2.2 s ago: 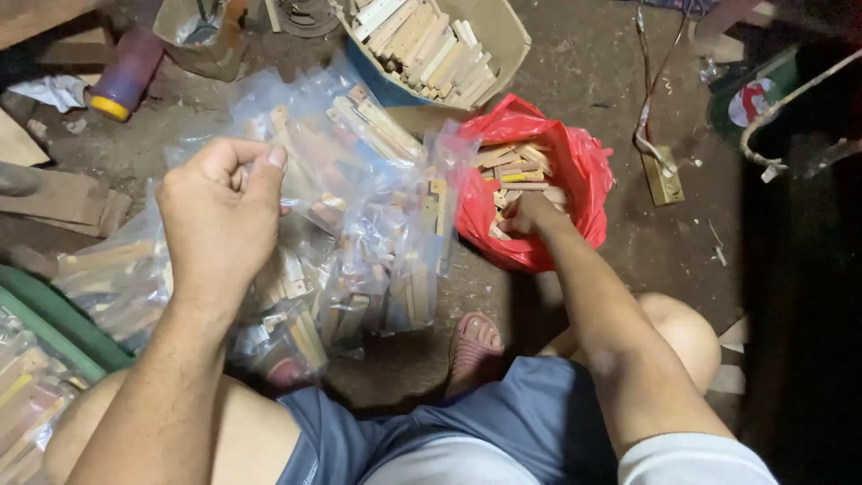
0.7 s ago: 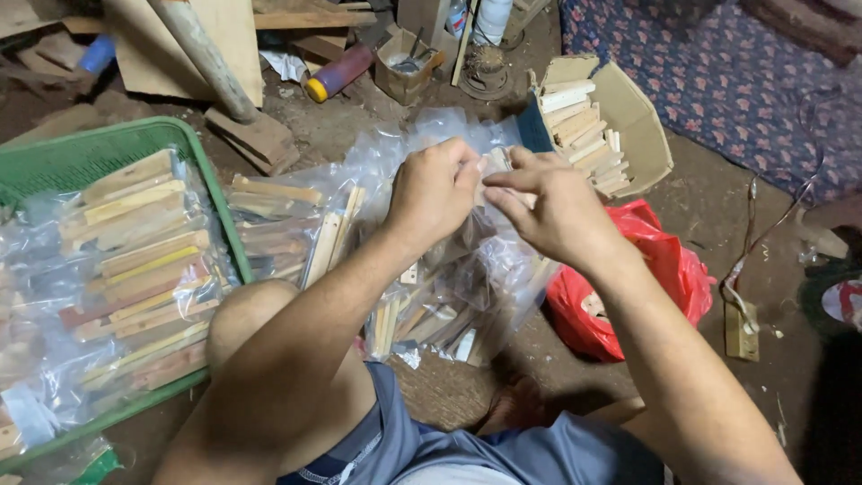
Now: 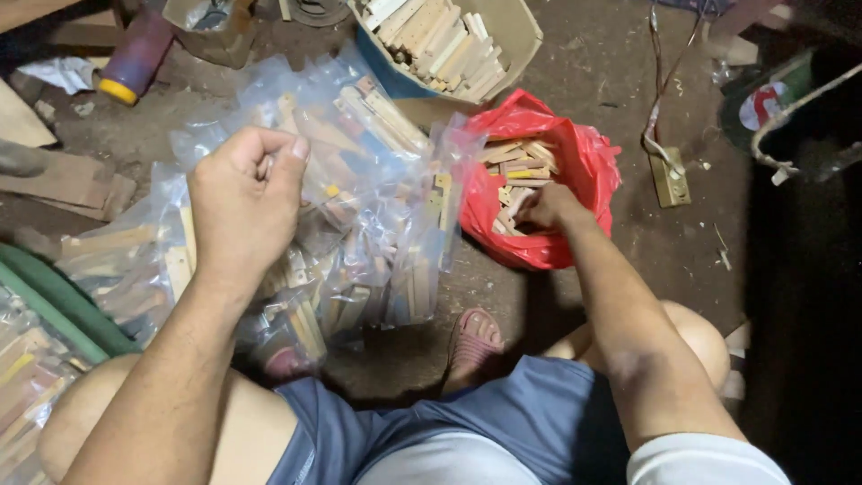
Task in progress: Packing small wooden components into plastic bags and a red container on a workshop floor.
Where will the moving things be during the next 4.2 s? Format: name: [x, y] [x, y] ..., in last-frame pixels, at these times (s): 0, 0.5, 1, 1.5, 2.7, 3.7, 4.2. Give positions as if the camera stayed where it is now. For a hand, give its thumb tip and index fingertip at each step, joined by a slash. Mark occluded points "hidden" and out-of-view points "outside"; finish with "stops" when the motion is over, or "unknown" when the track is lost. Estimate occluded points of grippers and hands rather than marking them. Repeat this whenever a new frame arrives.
clear plastic bag of wooden pieces with grey strip: [333, 202] [345, 199] [332, 223] [282, 227] [277, 203] [301, 90] [291, 99]
left hand: [292, 145]/[302, 144] [309, 141]/[313, 140] [262, 136]/[267, 156] [233, 136]/[248, 138] [221, 166]/[223, 159] [262, 43]/[270, 42] [247, 30]/[258, 50]
right hand: [515, 218]/[520, 215] [487, 209]/[503, 209] [368, 136]/[380, 127] [283, 158]/[305, 96] [248, 230]/[267, 219] [449, 68]/[474, 65] outside

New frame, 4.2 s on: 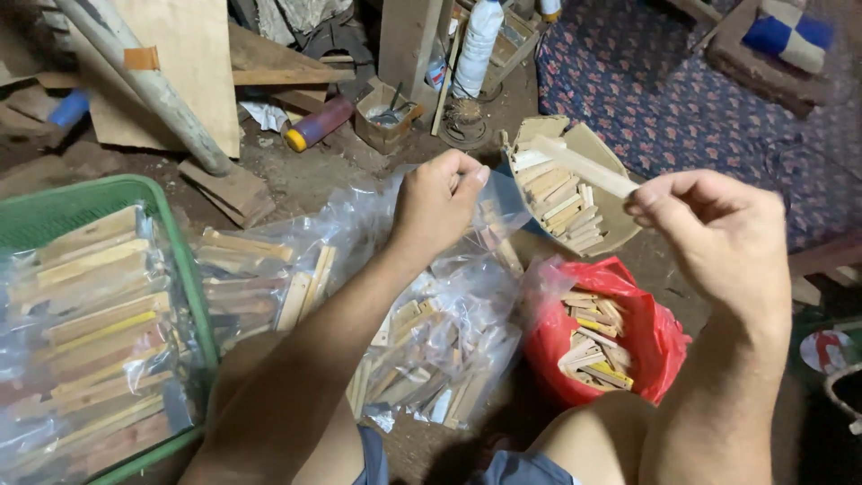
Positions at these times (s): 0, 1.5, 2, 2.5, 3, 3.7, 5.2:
clear plastic bag of wooden pieces with grey strip: [485, 222] [499, 218] [501, 209] [489, 213] [471, 245] [456, 246] [554, 202]
pale wooden slat with holes: hidden hidden hidden [624, 129] [499, 185] hidden hidden
left hand: [481, 173]/[479, 185] [485, 171]/[490, 174] [481, 169]/[487, 171] [478, 166]/[477, 178] [479, 172]/[482, 172] [470, 174]/[476, 173] [520, 288]/[527, 243]
right hand: [644, 191]/[637, 195] [585, 222]/[595, 228] [549, 202]/[559, 214] [687, 120]/[678, 132] [492, 198]/[496, 194] [468, 207]/[468, 197] [625, 122]/[616, 124]

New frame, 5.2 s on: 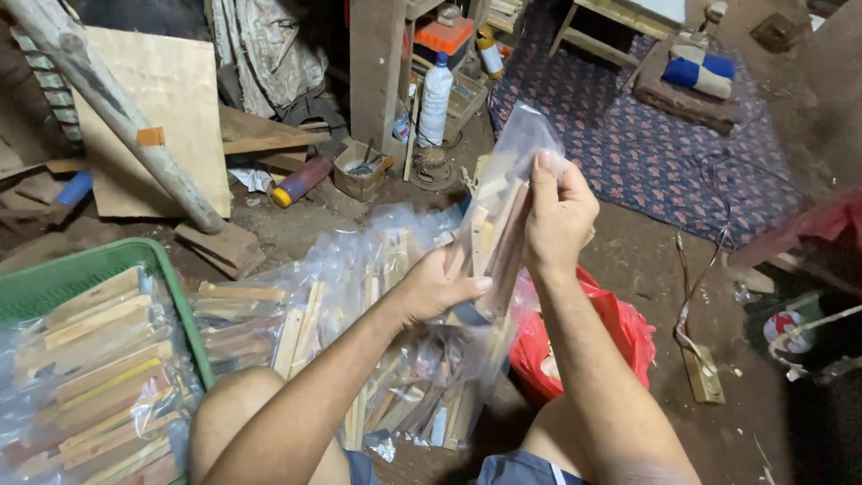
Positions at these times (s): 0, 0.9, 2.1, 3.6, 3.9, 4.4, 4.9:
clear plastic bag of wooden pieces with grey strip: [501, 216] [403, 180] [409, 189] [432, 248] [444, 254] [439, 264] [422, 264]
left hand: [486, 292]/[488, 255] [413, 197]/[391, 163] [378, 175]/[370, 157] [415, 209]/[423, 222] [420, 221]/[439, 232] [442, 238]/[448, 236] [426, 214]/[433, 222]
right hand: [541, 147]/[536, 150] [442, 231]/[473, 188] [460, 230]/[444, 233] [464, 242]/[463, 208] [476, 218]/[478, 221] [485, 214]/[478, 218] [432, 253]/[434, 219]

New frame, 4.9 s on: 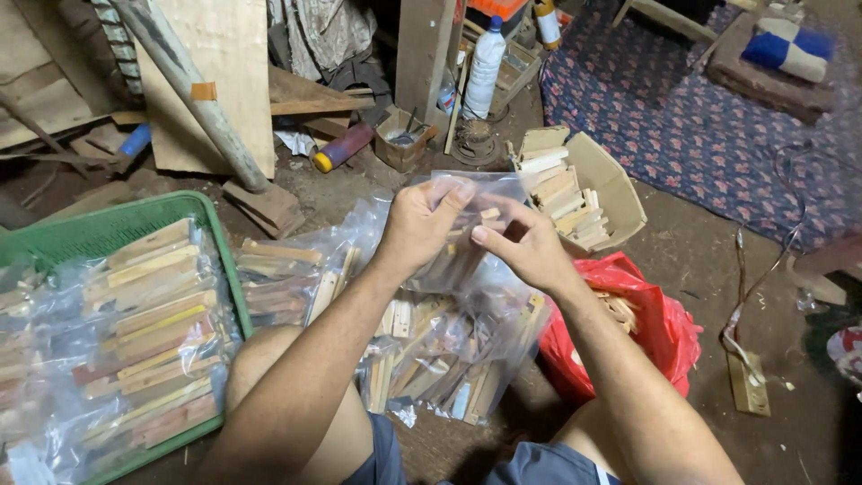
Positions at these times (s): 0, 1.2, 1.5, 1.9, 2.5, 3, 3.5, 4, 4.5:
clear plastic bag of wooden pieces with grey strip: [461, 236] [551, 247] [494, 230] [368, 195] [243, 223] [69, 322] outside [42, 256] [100, 253]
left hand: [469, 183]/[476, 193] [512, 238]/[521, 234] [502, 238]/[489, 226] [392, 195]/[383, 173] [261, 200]/[251, 173] outside outside outside [86, 256]/[86, 255]
right hand: [472, 226]/[477, 190] [579, 162]/[563, 185] [548, 162]/[533, 144] [419, 245]/[414, 237] [372, 246]/[370, 261] [251, 273]/[243, 279] [171, 218]/[168, 213] [150, 235]/[154, 237] [172, 274]/[175, 251]

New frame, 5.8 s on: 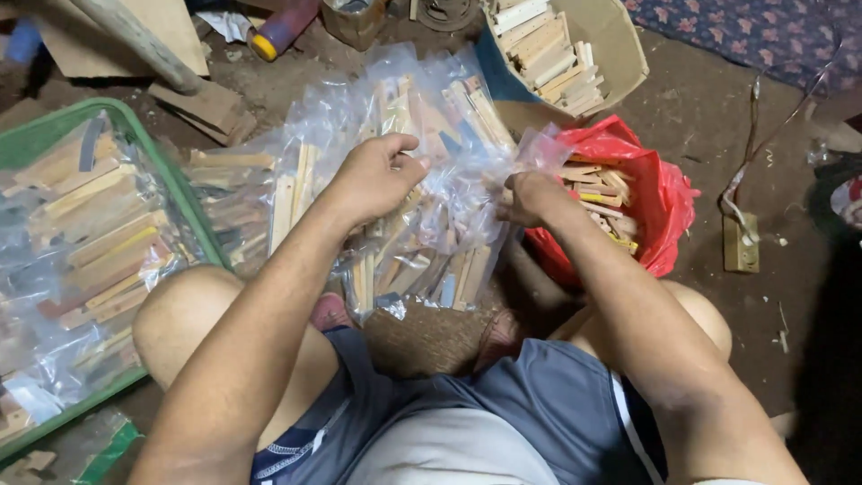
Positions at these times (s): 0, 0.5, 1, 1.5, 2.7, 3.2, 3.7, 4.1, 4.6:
clear plastic bag of wooden pieces with blue-grey strip: [465, 222] [489, 227] [491, 208] [491, 223] [431, 202] [444, 114] [394, 88] [406, 107] [442, 141]
left hand: [421, 163]/[411, 141] [505, 246]/[487, 212] [496, 168]/[468, 191] [475, 175]/[467, 193] [423, 136]/[429, 136] [414, 16]/[422, 36] outside outside/[341, 1] [415, 62]/[426, 60]
right hand: [497, 223]/[505, 193] [521, 224]/[523, 229] [502, 217]/[502, 157] [517, 221]/[565, 240] [462, 153]/[480, 89] [405, 185]/[410, 155] [408, 145]/[406, 115] [415, 137]/[421, 146] [439, 86]/[459, 54]

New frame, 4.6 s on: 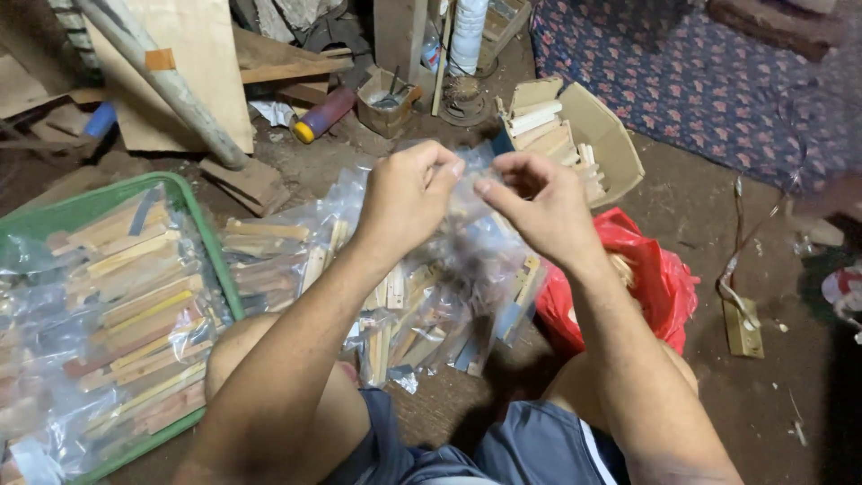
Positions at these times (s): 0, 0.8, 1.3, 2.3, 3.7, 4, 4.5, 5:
clear plastic bag of wooden pieces with blue-grey strip: [465, 226] [546, 284] [535, 235] [507, 244] [502, 215] [501, 210] [490, 215] [505, 213]
left hand: [453, 168]/[462, 167] [537, 248]/[537, 262] [525, 202]/[524, 206] [509, 190]/[506, 203] [485, 175]/[485, 183] [478, 179]/[478, 182] [472, 182]/[483, 181] [482, 180]/[489, 179]
right hand: [472, 187]/[489, 162] [630, 217]/[636, 240] [576, 266]/[585, 258] [568, 217]/[571, 192] [624, 282]/[618, 272] [606, 267]/[603, 268] [594, 274]/[600, 264] [583, 254]/[600, 264]

